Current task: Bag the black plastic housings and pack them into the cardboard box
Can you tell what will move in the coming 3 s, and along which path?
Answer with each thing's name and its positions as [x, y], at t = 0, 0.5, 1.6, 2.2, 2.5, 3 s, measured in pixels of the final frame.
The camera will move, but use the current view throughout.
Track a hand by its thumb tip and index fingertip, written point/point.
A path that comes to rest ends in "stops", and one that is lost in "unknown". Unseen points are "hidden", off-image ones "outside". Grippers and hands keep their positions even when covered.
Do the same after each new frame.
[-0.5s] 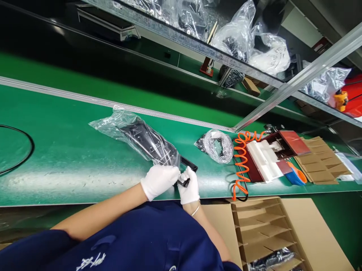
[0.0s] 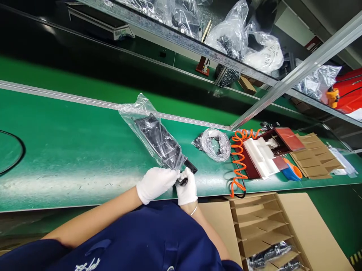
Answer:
black plastic housing: [163, 146] hidden [156, 149] [160, 139] [154, 133] [143, 157]
clear plastic bag: [152, 132] [140, 141] [150, 145] [155, 135] [149, 128] [141, 155]
left hand: [174, 172]/[170, 179] [180, 168]/[177, 172] [138, 144]/[132, 142] [170, 158]/[167, 151] [179, 174]/[175, 166] [148, 135]/[153, 140]

